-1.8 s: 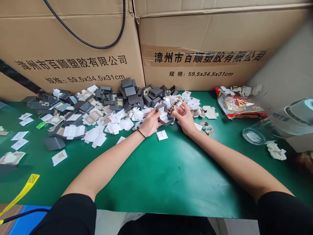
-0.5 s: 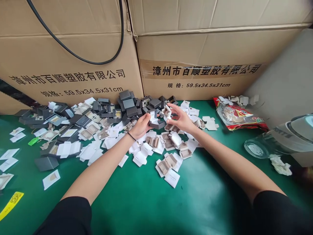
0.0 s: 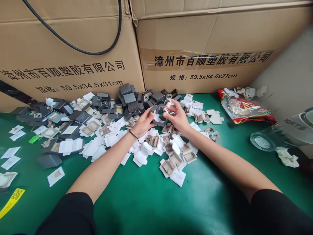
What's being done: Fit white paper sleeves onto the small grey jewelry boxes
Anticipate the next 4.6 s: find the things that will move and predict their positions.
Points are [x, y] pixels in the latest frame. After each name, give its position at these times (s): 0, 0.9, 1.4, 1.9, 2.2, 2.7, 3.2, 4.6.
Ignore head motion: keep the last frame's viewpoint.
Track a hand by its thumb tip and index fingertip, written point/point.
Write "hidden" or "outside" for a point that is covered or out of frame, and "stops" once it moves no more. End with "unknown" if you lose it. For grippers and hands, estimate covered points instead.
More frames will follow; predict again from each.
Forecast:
folded white paper sleeve: [168, 106] [163, 116] [161, 115] [159, 114] [157, 112] [158, 114] [163, 118] hidden
left hand: [154, 112]/[157, 107] [159, 115]/[158, 106] [158, 113]/[156, 105] [156, 112]/[156, 105] [154, 110]/[156, 108] [153, 110]/[155, 106] [160, 117]/[159, 110] [160, 115]/[161, 108]
right hand: [164, 114]/[169, 100] [163, 123]/[164, 115] [162, 121]/[161, 118] [163, 122]/[160, 119] [162, 124]/[161, 119] [163, 124]/[162, 121] [162, 123]/[164, 115] [162, 122]/[161, 121]

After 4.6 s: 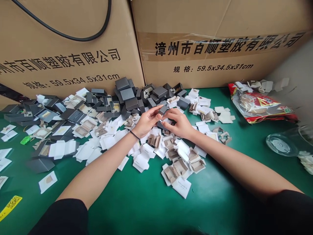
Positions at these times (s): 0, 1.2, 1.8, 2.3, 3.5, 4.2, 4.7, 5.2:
left hand: [162, 115]/[163, 106] [162, 117]/[163, 106] [160, 122]/[161, 105] [164, 122]/[161, 105] [162, 116]/[165, 108] [159, 114]/[160, 105] [159, 117]/[161, 103] [159, 119]/[161, 105]
right hand: [164, 122]/[162, 121] [166, 122]/[162, 122] [165, 123]/[165, 118] [165, 123]/[165, 120] [164, 124]/[165, 122] [166, 122]/[159, 121] [168, 115]/[166, 116] [168, 118]/[167, 121]

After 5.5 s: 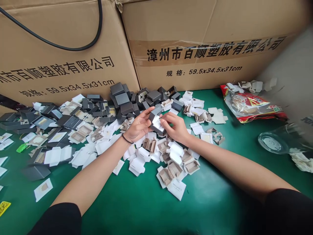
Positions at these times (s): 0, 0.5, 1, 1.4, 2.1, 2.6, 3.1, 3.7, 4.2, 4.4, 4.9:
small grey jewelry box: [156, 121] [161, 119] [160, 117] [164, 123] [162, 118] [183, 94] [174, 93] hidden hidden hidden hidden
small grey jewelry box: hidden hidden hidden hidden hidden hidden hidden hidden [123, 104] [128, 109] [155, 127]
left hand: [151, 122]/[154, 108] [155, 123]/[160, 113] [156, 123]/[158, 111] [160, 131]/[163, 118] [159, 128]/[161, 116] [180, 103]/[185, 94] [173, 106]/[179, 97] [131, 116]/[128, 107] [125, 110]/[122, 98] [124, 109]/[130, 97] [154, 117]/[154, 120]
right hand: [161, 121]/[162, 125] [162, 121]/[164, 117] [162, 120]/[165, 117] [161, 125]/[163, 125] [161, 128]/[158, 114] [181, 104]/[184, 99] [188, 109]/[188, 102] [168, 126]/[163, 128] [169, 127]/[164, 129] [176, 120]/[171, 119] [177, 115]/[175, 117]

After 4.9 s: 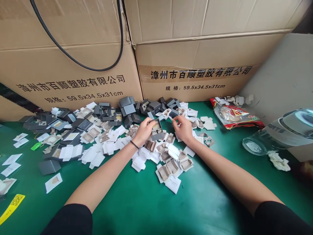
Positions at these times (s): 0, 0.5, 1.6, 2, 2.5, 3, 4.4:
small grey jewelry box: [156, 129] [160, 126] [164, 129] [162, 128] [160, 128] stops
small white paper card: [177, 121] [167, 121] [162, 129] [161, 129] [160, 129] stops
left hand: [156, 121]/[155, 124] [157, 127]/[160, 124] [160, 127]/[162, 124] [159, 127]/[161, 124] [162, 134]/[161, 126] stops
right hand: [174, 121]/[173, 122] [171, 125]/[170, 126] [164, 135]/[165, 137] [164, 136]/[163, 137] [168, 132]/[162, 135] [167, 132]/[160, 132] [167, 133]/[160, 128]

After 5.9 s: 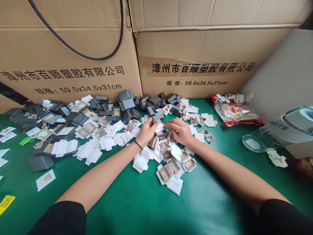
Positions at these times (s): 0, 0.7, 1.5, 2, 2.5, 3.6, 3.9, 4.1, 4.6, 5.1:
small grey jewelry box: [157, 123] [161, 124] [155, 120] [157, 124] [158, 124] [159, 124] [161, 126] [161, 127] [153, 122] [152, 120]
small white paper card: [159, 127] [161, 131] [156, 125] [157, 129] [157, 128] [160, 128] [163, 128] [163, 131] [154, 123] [153, 122]
left hand: [160, 121]/[159, 122] [160, 126]/[160, 128] [153, 120]/[155, 117] [156, 123]/[158, 122] [156, 120]/[159, 119] [159, 122]/[161, 121] [161, 124]/[163, 122] [162, 128]/[163, 124] [154, 118]/[156, 117] [152, 117]/[153, 117]
right hand: [172, 126]/[164, 127] [194, 138]/[189, 133] [166, 121]/[162, 118] [163, 126]/[159, 124] [165, 122]/[162, 120] [165, 121]/[160, 121] [165, 120]/[166, 116] [165, 121]/[166, 119] [164, 122]/[163, 122] [168, 139]/[162, 135]

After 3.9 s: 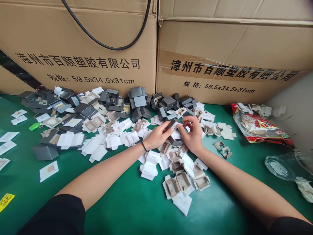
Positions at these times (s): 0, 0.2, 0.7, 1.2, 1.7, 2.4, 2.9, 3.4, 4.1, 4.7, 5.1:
small grey jewelry box: [173, 131] [174, 132] [166, 125] [164, 123] [168, 133] [170, 137] [169, 135] [168, 133] [167, 132] [168, 129] [167, 127]
small white paper card: [176, 134] [176, 136] [166, 127] [165, 124] [167, 135] [170, 140] [169, 138] [168, 135] [167, 135] [168, 131] [167, 129]
folded white paper sleeve: hidden hidden [176, 141] [178, 141] [187, 134] [184, 133] [183, 132] [183, 127] [180, 129] [182, 126] [181, 126]
left hand: [174, 129]/[176, 126] [175, 133]/[175, 128] [167, 121]/[169, 120] [164, 119]/[166, 119] [171, 127]/[175, 128] [175, 132]/[176, 133] [174, 130]/[176, 131] [174, 128]/[175, 128] [172, 127]/[173, 128] [172, 124]/[171, 123] [174, 129]/[170, 120]
right hand: [180, 125]/[182, 120] [179, 126]/[180, 123] [178, 127]/[177, 126] [181, 147]/[173, 141] [186, 133]/[183, 131] [186, 136]/[182, 136] [185, 137]/[184, 127] [184, 133]/[184, 131] [181, 139]/[179, 133] [185, 135]/[183, 128] [183, 135]/[181, 130]

